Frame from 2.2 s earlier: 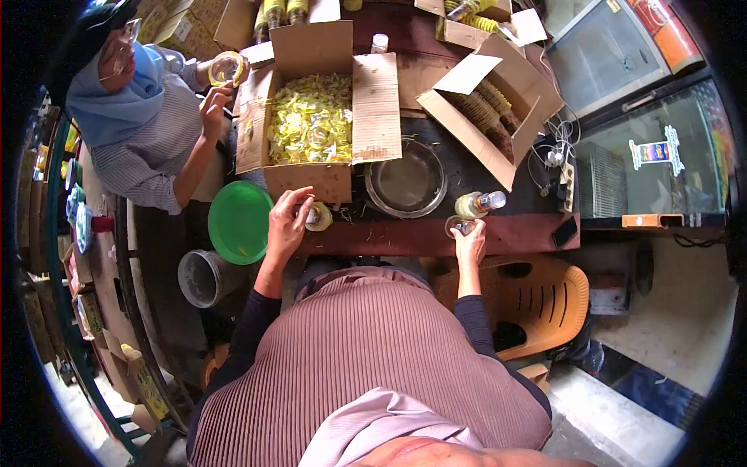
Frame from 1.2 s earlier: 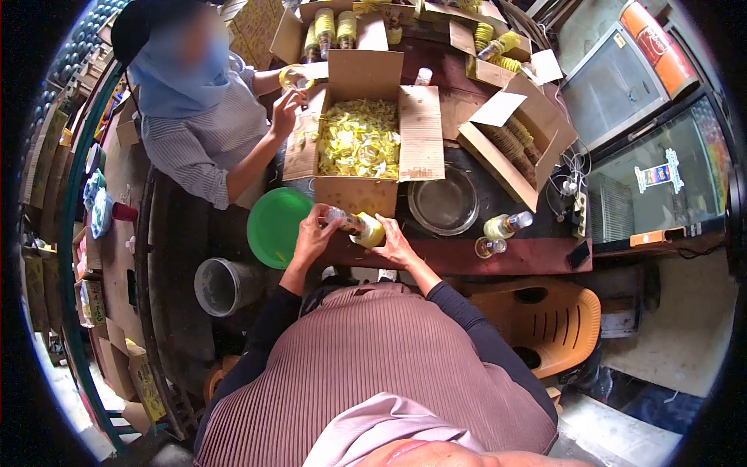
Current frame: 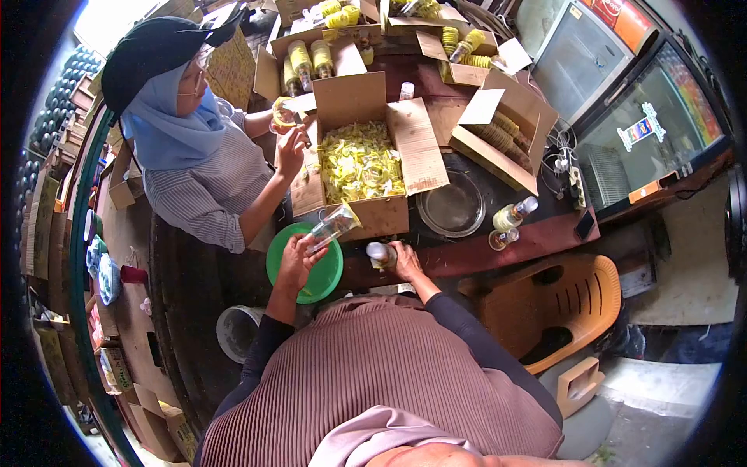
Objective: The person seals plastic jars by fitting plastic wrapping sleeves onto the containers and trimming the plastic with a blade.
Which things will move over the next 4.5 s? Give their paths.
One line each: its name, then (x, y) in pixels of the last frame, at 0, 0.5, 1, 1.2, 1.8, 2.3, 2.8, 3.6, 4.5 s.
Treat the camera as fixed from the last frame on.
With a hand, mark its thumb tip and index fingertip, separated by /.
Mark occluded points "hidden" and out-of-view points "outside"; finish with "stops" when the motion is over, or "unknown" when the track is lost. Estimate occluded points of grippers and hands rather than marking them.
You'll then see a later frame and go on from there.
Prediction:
clear plastic cup with yellow rim: (334, 225) (352, 218) (374, 216) (370, 222) (341, 213) (347, 208) (353, 213) (402, 208) (392, 205)
small knife: hidden hidden hidden hidden (443, 252) (424, 201) (419, 196) (428, 192) (406, 191)
left hand: (307, 231)/(309, 230) (330, 236)/(335, 223) (364, 238)/(365, 214) (370, 247)/(368, 217) (347, 231)/(344, 212) (353, 217)/(346, 198) (367, 229)/(350, 199) (403, 217)/(391, 193) (388, 209)/(387, 186)
right hand: (382, 266)/(391, 241) (438, 249)/(443, 243) (444, 246)/(449, 245) (445, 246)/(448, 245) (441, 254)/(447, 254) (426, 207)/(432, 208) (418, 206)/(422, 200) (435, 196)/(430, 190) (420, 191)/(413, 188)

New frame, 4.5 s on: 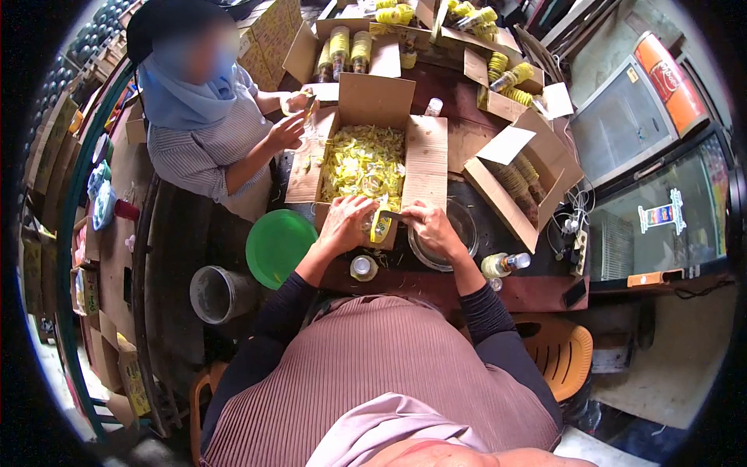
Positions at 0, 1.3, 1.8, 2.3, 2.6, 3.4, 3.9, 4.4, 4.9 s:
clear plastic cup with yellow rim: (375, 224) (393, 238) (384, 240) (376, 228) (373, 217) (349, 213) (366, 218) (372, 214) (385, 198)
small knife: (394, 214) (404, 234) hidden hidden hidden (399, 188) hidden hidden hidden
left hand: (370, 227)/(376, 204) (398, 246)/(392, 221) (389, 250)/(383, 226) (386, 237)/(375, 214) (379, 221)/(368, 204) (357, 222)/(343, 200) (376, 223)/(359, 199) (380, 232)/(371, 196) (391, 210)/(383, 174)
right hand: (408, 218)/(403, 212) (397, 236)/(413, 231) (390, 227)/(395, 225) (388, 204)/(379, 211) (394, 194)/(382, 198) (393, 184)/(403, 177) (369, 214)/(385, 208) (372, 205)/(378, 204) (397, 175)/(387, 183)

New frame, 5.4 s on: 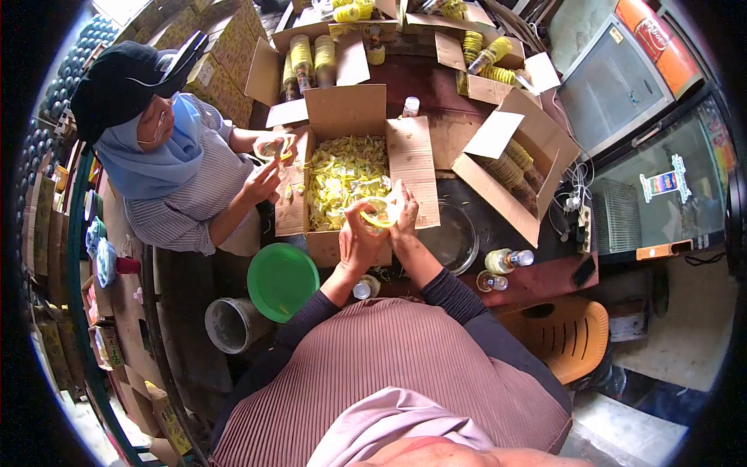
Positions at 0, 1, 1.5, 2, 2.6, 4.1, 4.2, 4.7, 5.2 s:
clear plastic cup with yellow rim: (376, 215) (358, 232) (359, 237) (358, 242) (364, 236) (346, 246) (345, 250) (357, 257) (351, 269)
left hand: (388, 225)/(361, 200) (368, 236)/(350, 214) (365, 246)/(346, 224) (373, 261)/(364, 236) (368, 256)/(367, 229) (354, 253)/(334, 229) (356, 256)/(335, 234) (372, 274)/(351, 246) (364, 288)/(358, 257)
right hand: (402, 178)/(392, 187) (364, 208)/(370, 201) (357, 228)/(356, 217) (360, 226)/(364, 223) (360, 223)/(372, 217) (376, 204)/(383, 180) (371, 213)/(378, 196) (355, 252)/(362, 240) (352, 248)/(354, 244)

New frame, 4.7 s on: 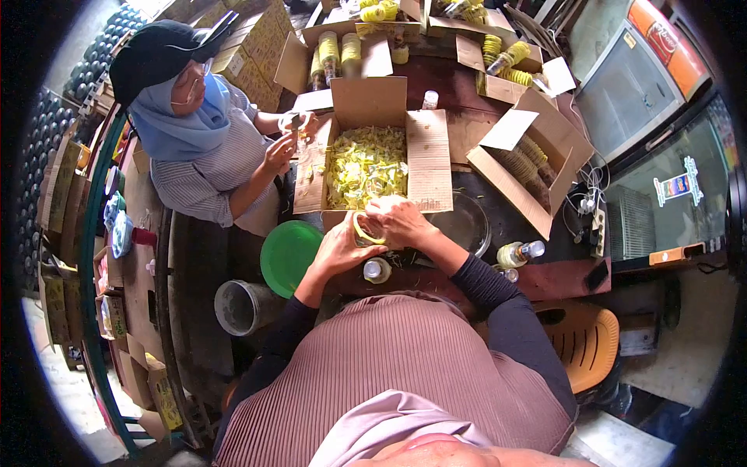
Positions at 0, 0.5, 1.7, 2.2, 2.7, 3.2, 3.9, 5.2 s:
clear plastic cup with yellow rim: (369, 229) (361, 236) (374, 213) (371, 228) (376, 212) (374, 208) (364, 226) (351, 237)
left hand: (382, 246)/(364, 218) (372, 255)/(369, 225) (382, 227)/(370, 201) (388, 244)/(382, 224) (385, 220)/(368, 202) (384, 214)/(370, 202) (381, 237)/(367, 218) (364, 247)/(353, 225)
right hand: (367, 223)/(375, 213) (364, 216)/(367, 214) (369, 196)/(367, 198) (365, 208)/(362, 209) (370, 188)/(364, 189) (377, 181)/(372, 182) (437, 241)/(434, 242) (439, 273)/(446, 274)

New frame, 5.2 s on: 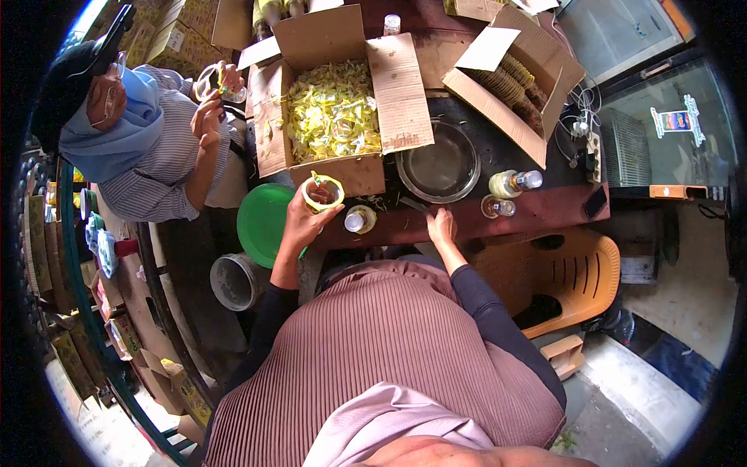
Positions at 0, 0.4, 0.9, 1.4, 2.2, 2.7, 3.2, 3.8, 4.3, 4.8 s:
clear plastic cup with yellow rim: (322, 195) (326, 194) (336, 205) (347, 204) (337, 180) (320, 172) (323, 155) (325, 159) (342, 155) (345, 170)
small knife: (417, 207) (417, 204) (416, 216) (412, 186) (361, 177) (339, 154) (361, 134) (357, 158) (356, 153) (353, 161)
left hand: (338, 202)/(322, 181) (343, 203)/(326, 180) (357, 208)/(331, 190) (360, 212)/(337, 181) (357, 190)/(322, 152) (323, 167)/(327, 148) (333, 165)/(317, 142) (331, 165)/(327, 140) (349, 166)/(330, 144) (355, 175)/(331, 159)
right hand: (428, 211)/(436, 211) (427, 210)/(434, 211) (423, 220)/(423, 213) (423, 190)/(418, 182) (388, 176)/(373, 168) (368, 154)/(352, 149) (375, 145)/(373, 138) (372, 162)/(360, 156) (369, 158)/(368, 153) (363, 165)/(363, 161)

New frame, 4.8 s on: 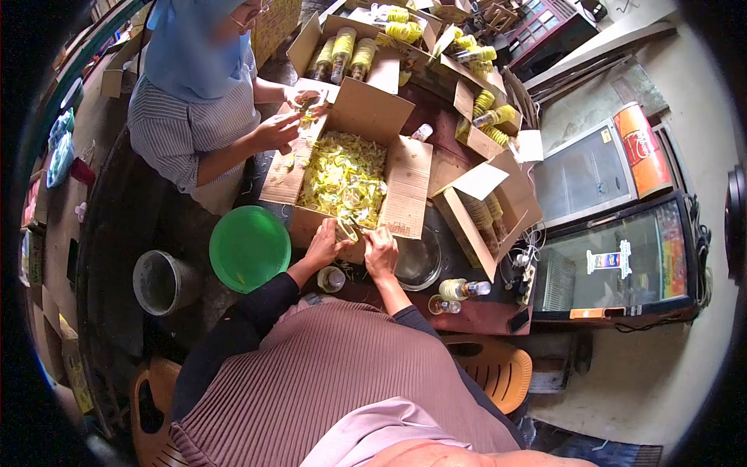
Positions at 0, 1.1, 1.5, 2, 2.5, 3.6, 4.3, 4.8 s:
clear plastic cup with yellow rim: (344, 231) (340, 232) (331, 236) (323, 228) (332, 220) (344, 222) (358, 227) (365, 228)
small knife: (358, 228) (353, 225) (354, 225) (366, 218) (370, 237) (373, 220) (377, 221) (387, 227)
left hand: (352, 240)/(336, 217) (344, 240)/(331, 220) (335, 247)/(324, 224) (327, 237)/(317, 211) (341, 227)/(327, 207) (359, 229)/(344, 208) (369, 234)/(353, 213) (374, 240)/(359, 207)
right hand: (366, 234)/(367, 231) (362, 230)/(362, 228) (362, 231)/(362, 227) (370, 226)/(373, 223) (368, 242)/(369, 233) (374, 232)/(376, 230) (378, 230)/(380, 223) (386, 230)/(388, 227)

